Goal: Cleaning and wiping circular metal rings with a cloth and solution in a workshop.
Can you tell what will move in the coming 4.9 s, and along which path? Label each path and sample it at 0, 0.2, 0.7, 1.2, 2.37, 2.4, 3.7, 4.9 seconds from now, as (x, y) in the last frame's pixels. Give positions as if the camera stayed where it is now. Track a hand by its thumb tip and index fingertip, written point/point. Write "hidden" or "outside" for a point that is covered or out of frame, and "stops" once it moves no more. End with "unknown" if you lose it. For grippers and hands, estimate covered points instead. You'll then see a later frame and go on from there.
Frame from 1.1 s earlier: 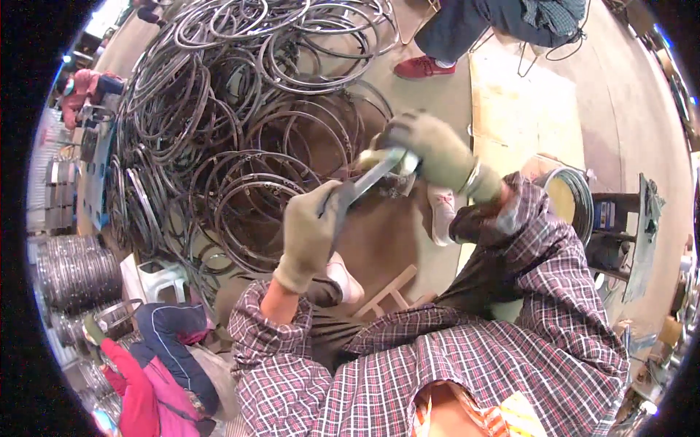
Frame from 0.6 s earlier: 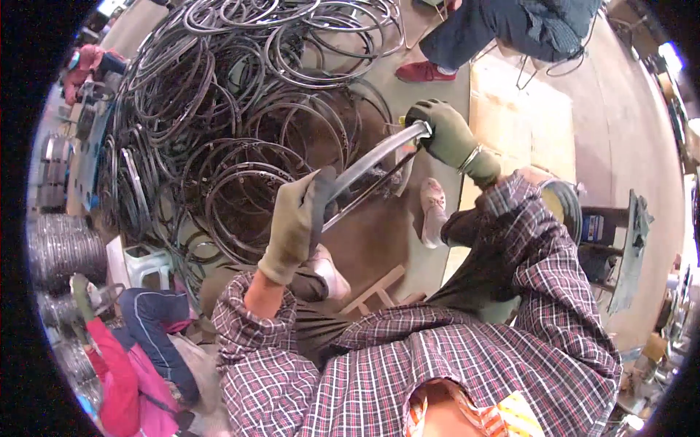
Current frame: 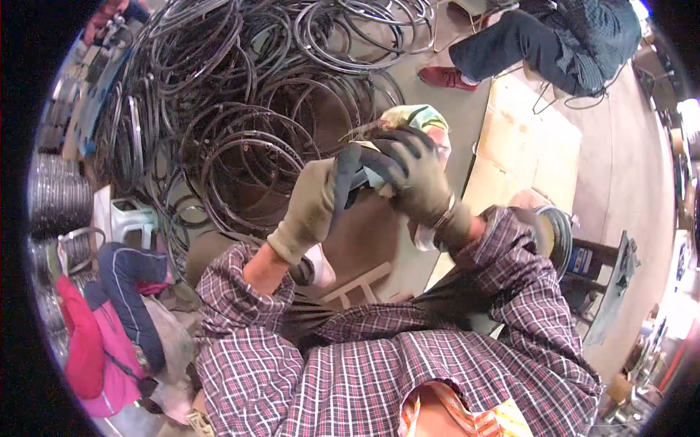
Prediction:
metal ring: (370, 181) (394, 149) (400, 171) (380, 173) (376, 167) (379, 165) (421, 150) (488, 155)
multicolored cloth: (413, 131) (446, 115) (416, 113) (433, 109) (438, 101) (448, 105) (514, 125) (591, 56)
left hand: (345, 158)/(356, 182) (325, 145)/(345, 187) (359, 164)/(365, 147) (355, 166)/(364, 157) (343, 165)/(342, 166) (339, 163)/(339, 167) (260, 111)/(282, 126) (312, 105)/(303, 70)
right hand: (393, 165)/(382, 147) (443, 119)/(442, 106) (388, 143)/(369, 124) (403, 136)/(393, 118) (391, 132)/(378, 110) (413, 121)/(404, 98) (515, 90)/(510, 76) (517, 58)/(512, 17)

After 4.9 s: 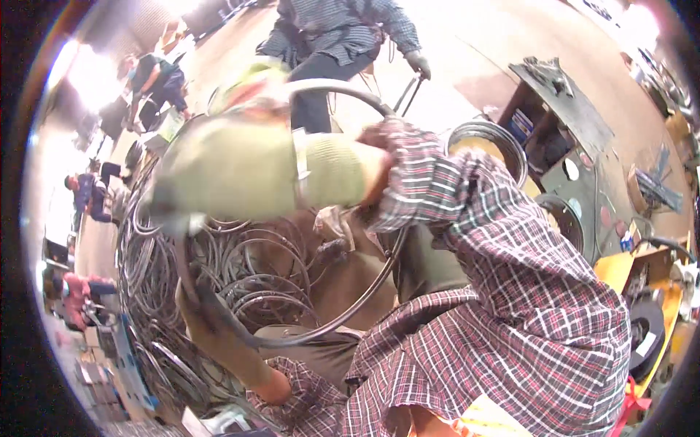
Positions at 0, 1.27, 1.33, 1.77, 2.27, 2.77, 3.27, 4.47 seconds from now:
metal ring: (293, 213) (294, 216) (294, 220) (297, 201) (443, 123) (588, 203) (570, 238) (552, 246)
multicolored cloth: (246, 98) (436, 96) (469, 97) (414, 191) (470, 228) (518, 255) (514, 265) (521, 282)
left hand: (202, 285)/(189, 273) (195, 265)/(193, 255) (195, 268)/(194, 257) (187, 270)/(172, 258) (204, 182)/(197, 125) (315, 207)/(324, 194) (304, 234)/(313, 226) (297, 262)/(304, 257)
right hand: (223, 174)/(196, 171) (450, 91)/(449, 70) (490, 93)/(486, 73) (404, 203)/(402, 179) (474, 204)/(470, 196) (546, 244)/(536, 243) (538, 260)/(527, 252) (524, 275)/(525, 278)

